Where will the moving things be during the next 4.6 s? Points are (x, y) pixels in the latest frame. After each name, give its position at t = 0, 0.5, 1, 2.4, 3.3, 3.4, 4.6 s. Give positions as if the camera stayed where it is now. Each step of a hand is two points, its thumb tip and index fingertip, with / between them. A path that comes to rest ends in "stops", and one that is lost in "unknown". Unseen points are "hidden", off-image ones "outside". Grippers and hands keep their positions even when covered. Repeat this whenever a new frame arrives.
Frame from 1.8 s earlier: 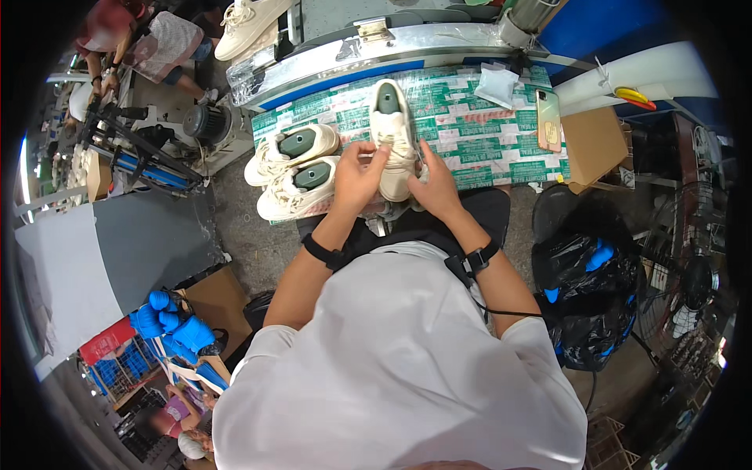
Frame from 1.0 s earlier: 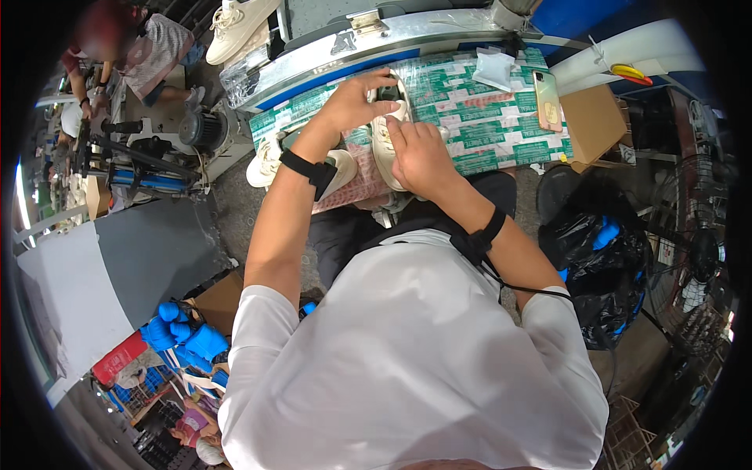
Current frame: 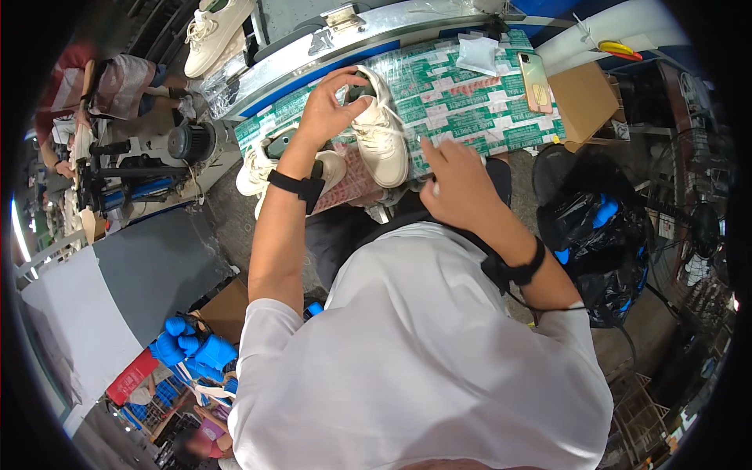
cream sneaker with green last: (380, 127) (380, 128) (381, 123) (226, 44) (213, 65) stops
cream sneaker with green last: hidden hidden hidden outside outside outside (367, 115)
white-handled lace hook tool: (434, 186) (416, 170) hidden (431, 143) (424, 149) (425, 151) hidden
left hand: (374, 101)/(370, 84) (383, 102)/(377, 85) (387, 104)/(381, 84) (228, 49)/(215, 33) outside outside (333, 98)/(329, 89)
right hand: (427, 183)/(422, 141) (411, 169)/(407, 131) (384, 163)/(374, 127) (426, 135)/(421, 111) (423, 141)/(418, 121) (423, 142)/(418, 122) (381, 154)/(362, 118)

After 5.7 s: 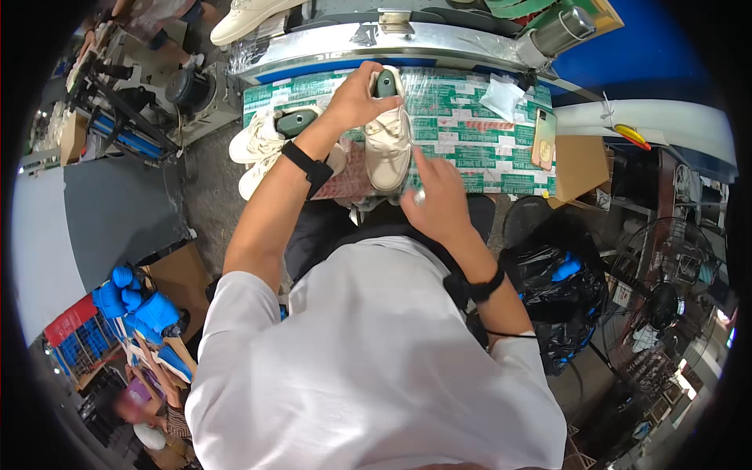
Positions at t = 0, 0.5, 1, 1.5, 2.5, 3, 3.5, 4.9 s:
cream sneaker with green last: (250, 18) (250, 18) (250, 18) (250, 18) (250, 18) (281, 3) outside outside
cream sneaker with green last: (388, 132) (389, 132) (389, 133) (390, 129) (396, 129) (400, 138) (395, 137) outside
white-handled lace hook tool: (419, 194) (418, 170) (419, 204) (391, 158) (452, 151) (452, 151) (452, 151) (437, 155)
left hand: (399, 105)/(380, 71) (406, 105)/(390, 73) (407, 105)/(390, 73) (410, 106)/(392, 73) (289, 138)/(290, 106) (276, 9)/outside outside outside
right hand: (412, 195)/(419, 154) (406, 167)/(416, 130) (408, 200)/(414, 159) (383, 166)/(383, 134) (383, 145)/(423, 112) (379, 157)/(423, 123) (372, 159)/(419, 116) (425, 160)/(439, 138)

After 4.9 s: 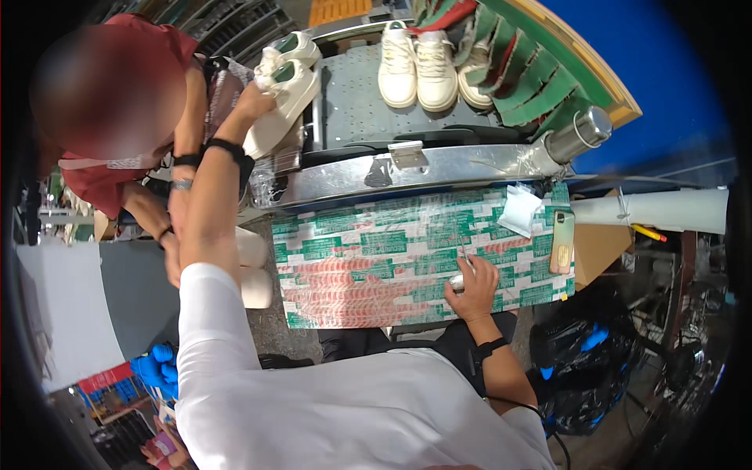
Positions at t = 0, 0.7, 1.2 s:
cream sneaker with green last: (397, 67) (406, 67) (384, 95)
left hand: (288, 104)/(279, 84) (423, 66)/(403, 56) (375, 85)/(375, 79)

